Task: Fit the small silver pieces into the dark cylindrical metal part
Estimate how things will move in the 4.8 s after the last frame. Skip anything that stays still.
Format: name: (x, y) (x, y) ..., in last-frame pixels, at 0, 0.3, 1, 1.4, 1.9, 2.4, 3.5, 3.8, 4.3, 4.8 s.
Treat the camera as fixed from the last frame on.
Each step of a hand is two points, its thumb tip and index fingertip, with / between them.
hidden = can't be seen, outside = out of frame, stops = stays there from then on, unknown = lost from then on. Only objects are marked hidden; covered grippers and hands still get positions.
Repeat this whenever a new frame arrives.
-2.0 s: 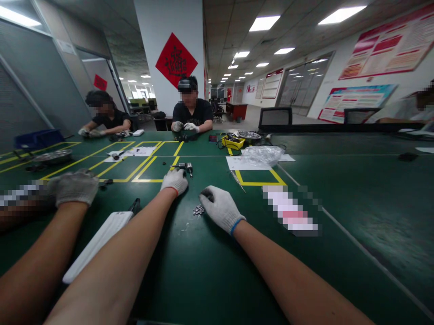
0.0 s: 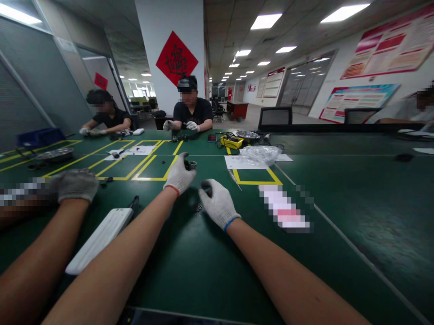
dark cylindrical metal part: (191, 165) (208, 181) (216, 181) (215, 182) (217, 182) (210, 186) (212, 185) stops
left hand: (193, 169)/(188, 156) (209, 185)/(209, 175) (191, 202)/(203, 200) (195, 204)/(202, 203) (199, 197)/(202, 198) (203, 202)/(203, 201) (200, 197)/(201, 195) (200, 190)/(202, 189) (200, 184)/(203, 182) (201, 180)/(201, 174)
right hand: (200, 190)/(200, 186) (205, 192)/(204, 176) (210, 186)/(209, 180) (208, 187)/(207, 181) (210, 186)/(210, 182) (208, 193)/(203, 183) (209, 192)/(205, 184) stops

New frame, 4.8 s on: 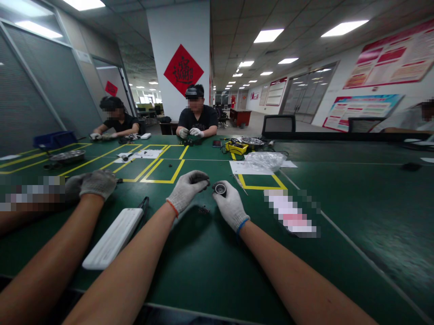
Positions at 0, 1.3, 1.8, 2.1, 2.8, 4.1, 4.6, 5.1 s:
dark cylindrical metal part: (220, 190) (215, 196) (216, 197) (217, 198) (216, 197) (222, 189) stops
left hand: (208, 183)/(208, 178) (213, 198)/(215, 199) (214, 197)/(215, 199) (214, 197)/(215, 199) (213, 197)/(214, 199) (206, 201)/(206, 203) (204, 204)/(202, 205) (202, 191)/(200, 192)
right hand: (214, 194)/(213, 190) (208, 203)/(206, 198) (207, 202)/(205, 198) (207, 202)/(205, 198) (207, 201)/(205, 197) (215, 192)/(214, 187) stops

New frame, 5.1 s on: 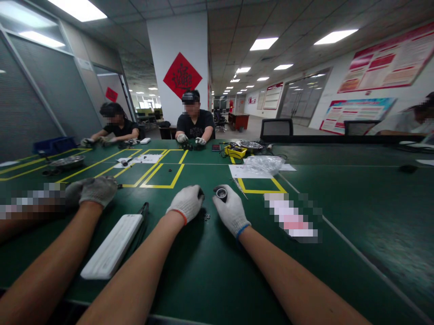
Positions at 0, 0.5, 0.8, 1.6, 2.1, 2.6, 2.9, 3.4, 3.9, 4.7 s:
left hand: (202, 196)/(201, 197) (209, 189)/(211, 188) (211, 186)/(213, 185) (215, 190)/(216, 187) (219, 194)/(221, 194) (218, 197)/(219, 199) (218, 196)/(220, 199) (218, 197)/(219, 198) (217, 197)/(218, 196) (206, 209)/(209, 210)

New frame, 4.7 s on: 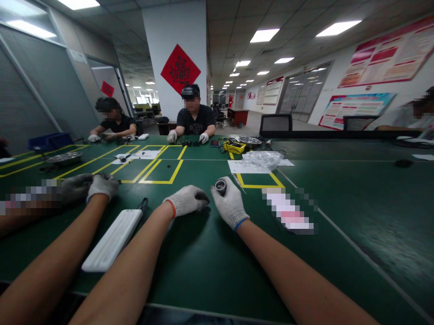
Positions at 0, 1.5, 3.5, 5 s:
left hand: (204, 204)/(208, 205) (210, 205)/(206, 206) (212, 188)/(215, 187) (210, 182)/(212, 181)

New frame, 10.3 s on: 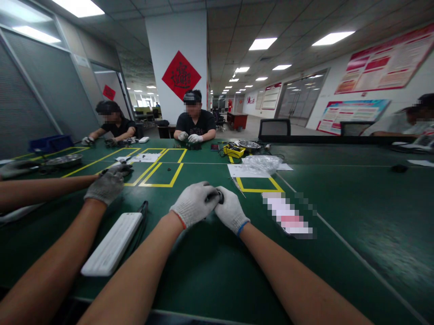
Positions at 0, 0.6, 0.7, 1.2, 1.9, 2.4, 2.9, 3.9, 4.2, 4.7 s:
left hand: (217, 196)/(215, 200) (216, 196)/(215, 199) (217, 196)/(215, 199) (217, 196)/(215, 200) (216, 195)/(215, 198) (214, 192)/(215, 193) (216, 191)/(216, 180) (215, 190)/(213, 168) stops

